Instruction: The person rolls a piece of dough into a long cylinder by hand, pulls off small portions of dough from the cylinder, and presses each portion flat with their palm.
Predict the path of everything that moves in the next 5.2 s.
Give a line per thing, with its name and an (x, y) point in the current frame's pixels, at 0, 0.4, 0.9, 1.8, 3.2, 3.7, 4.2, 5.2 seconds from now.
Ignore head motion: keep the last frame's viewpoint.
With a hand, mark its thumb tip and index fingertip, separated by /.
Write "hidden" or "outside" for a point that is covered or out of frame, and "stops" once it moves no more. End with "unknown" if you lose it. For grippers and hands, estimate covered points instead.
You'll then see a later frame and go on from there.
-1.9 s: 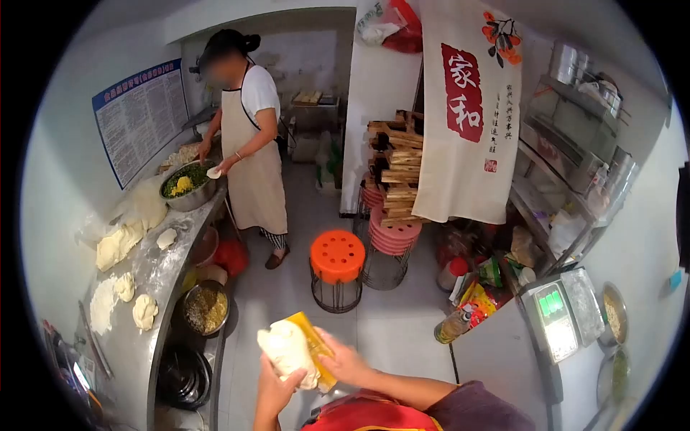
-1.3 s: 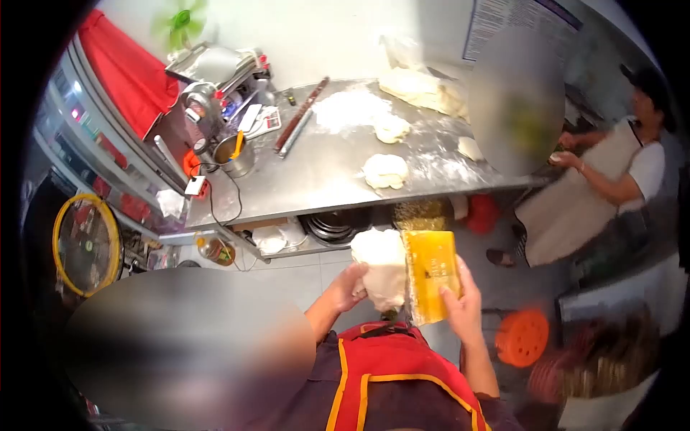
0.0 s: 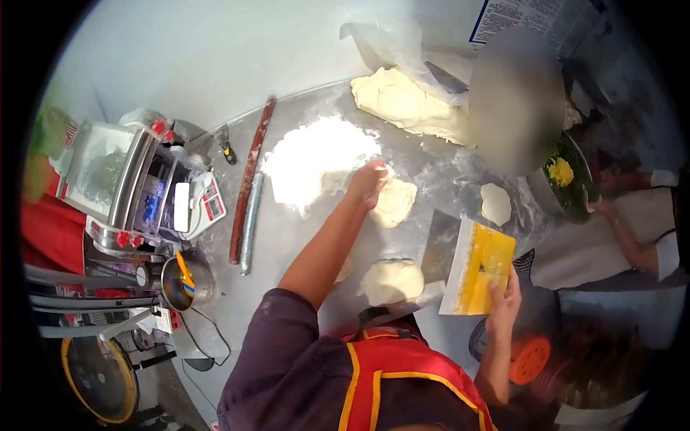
yellow dough scraper: (479, 268) (503, 224) (471, 156) (441, 131) (464, 120) (443, 142) (251, 236) (229, 249)
left hand: (385, 167)/(384, 160) (442, 124)/(424, 98) (367, 90)/(391, 95) (365, 126)/(370, 113) (416, 122)/(408, 98) (398, 188)/(403, 187) (241, 266)/(249, 262) (462, 159)/(438, 143)
right hand: (494, 282)/(504, 262) (515, 236)/(518, 225) (489, 174)/(489, 166) (464, 146)/(457, 136) (473, 135)/(475, 116) (461, 145)/(455, 136) (372, 235)/(373, 220) (436, 139)/(429, 152)

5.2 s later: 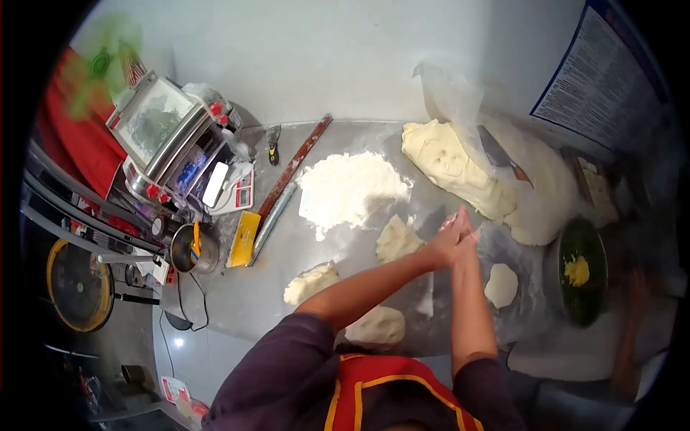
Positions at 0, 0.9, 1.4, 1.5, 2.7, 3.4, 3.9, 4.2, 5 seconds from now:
piece of dough: (310, 283) (310, 283) (310, 283) (310, 283) (310, 283) (310, 283) (310, 283) (310, 283) (326, 286)
left hand: (474, 235)/(460, 213) (274, 246)/(263, 241) (225, 220)/(215, 217) (227, 219)/(215, 214) (223, 211)/(206, 207) (226, 211)/(208, 206) (225, 208)/(216, 202) (261, 233)/(261, 238) (323, 307)/(325, 280)
right hand: (463, 206)/(452, 217) (445, 192)/(455, 173) (429, 290)/(440, 271) (423, 294)/(434, 275) (394, 301)/(405, 283) (394, 305)/(405, 289) (391, 309)/(402, 294) (380, 314)/(390, 299) (352, 344)/(361, 314)

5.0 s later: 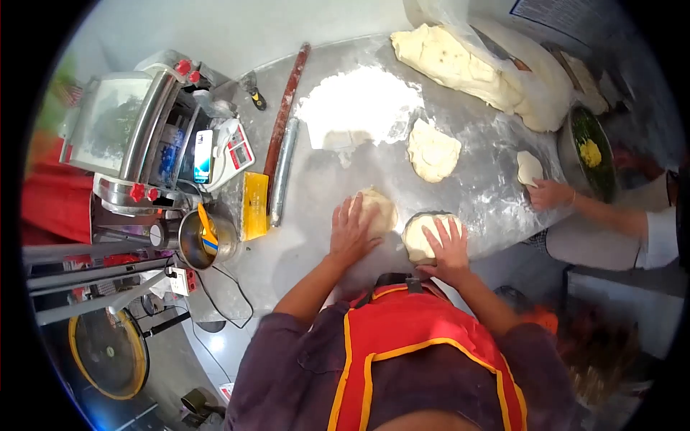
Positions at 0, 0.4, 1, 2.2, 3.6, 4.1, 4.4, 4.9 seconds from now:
piece of dough: (432, 237) (437, 210) (429, 223) (427, 224) (422, 215) (427, 190) (413, 196) (409, 187)
piece of dough: (372, 213) (334, 197) (302, 158) stops
left hand: (380, 236)/(376, 205) (338, 188)/(329, 174) (417, 172)/(395, 133) (407, 201)/(404, 204) (428, 207)/(422, 201) (435, 170)/(428, 171) (423, 194)/(415, 190) (431, 188)/(423, 183)
right hand: (423, 265)/(425, 229) (437, 206)/(440, 194) (448, 215)/(460, 191) (447, 228)/(447, 202) (426, 215)/(429, 206) (449, 162)/(444, 170) (425, 188)/(427, 182) (430, 184)/(427, 175)

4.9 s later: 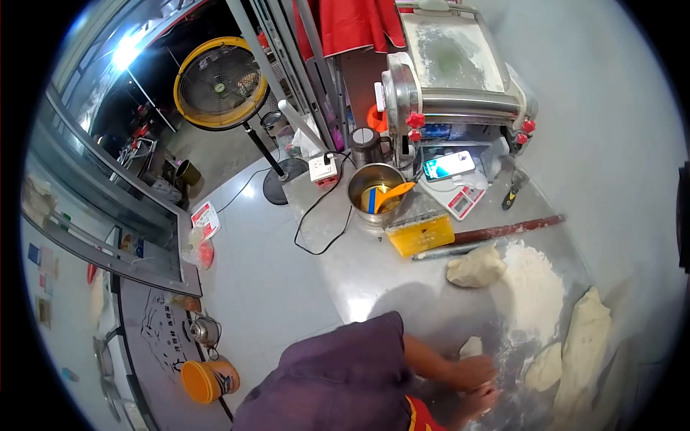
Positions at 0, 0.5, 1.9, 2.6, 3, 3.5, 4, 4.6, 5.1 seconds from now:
piece of dough: (473, 366) (485, 369) (481, 375) (441, 390) (460, 389) (472, 380) (454, 387) (452, 386) (482, 380)
left hand: (482, 387)/(483, 380) (505, 357)/(502, 353) (501, 355)/(500, 351) (432, 385)/(452, 380) (460, 377)/(476, 366) (486, 356)/(501, 343) (431, 366)/(452, 359) (418, 381)/(444, 379) (493, 370)/(511, 358)
right hand: (483, 383)/(488, 377) (503, 362)/(502, 364) (506, 363)/(509, 364) (438, 388)/(456, 384) (457, 377)/(474, 372) (489, 357)/(505, 356) (434, 366)/(456, 365) (421, 386)/(449, 386) (514, 386)/(527, 394)

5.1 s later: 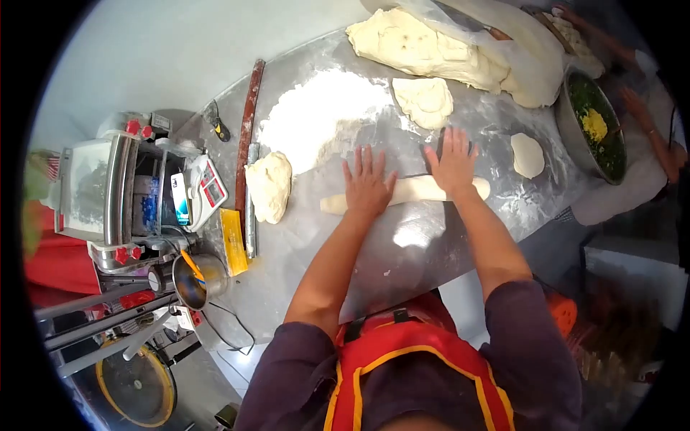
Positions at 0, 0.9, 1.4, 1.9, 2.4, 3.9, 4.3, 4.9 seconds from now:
piece of dough: (405, 192) (412, 215) (411, 194) (415, 230) (417, 228) (408, 208) (407, 194) (418, 205)
left hand: (395, 178)/(384, 153) (401, 231)/(398, 205) (400, 166)/(388, 143) (354, 156)/(322, 143) (377, 178)/(363, 155) (395, 217)/(388, 194) (380, 175)/(369, 154) (419, 204)/(401, 177)
right hand: (428, 149)/(447, 129) (451, 218)/(452, 192) (402, 164)/(409, 140) (415, 259)/(415, 228) (442, 214)/(445, 188) (410, 219)/(411, 193) (383, 172)/(388, 148) (428, 201)/(431, 173)

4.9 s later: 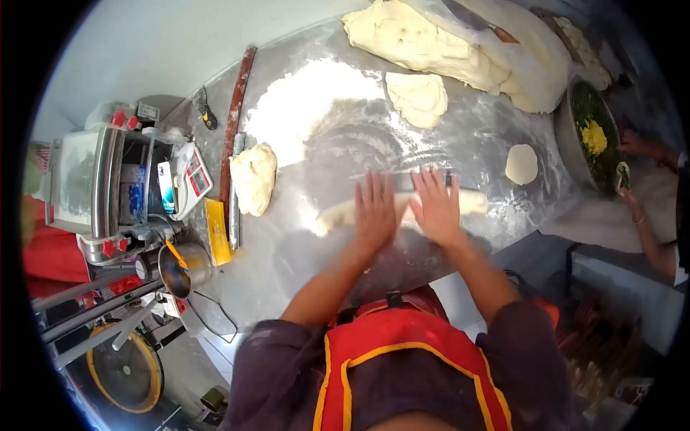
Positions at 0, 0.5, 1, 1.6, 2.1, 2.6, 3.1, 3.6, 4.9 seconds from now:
piece of dough: (402, 206) (404, 219) (399, 207) (342, 209) (333, 183) (343, 212) (345, 224) (337, 222) (346, 229)
left hand: (403, 205)/(386, 176) (401, 246)/(399, 215) (380, 221)/(381, 196) (350, 238)/(336, 209) (343, 188)/(331, 162) (380, 197)/(367, 173) (377, 250)/(370, 220) (362, 234)/(348, 206) (343, 182)/(329, 162)
right hand: (412, 203)/(418, 174) (439, 242)/(445, 211) (447, 217)/(455, 190) (395, 217)/(400, 185) (378, 166)/(373, 142) (382, 187)/(384, 162) (402, 236)/(395, 211) (374, 221)/(366, 198) (374, 226)/(371, 204)

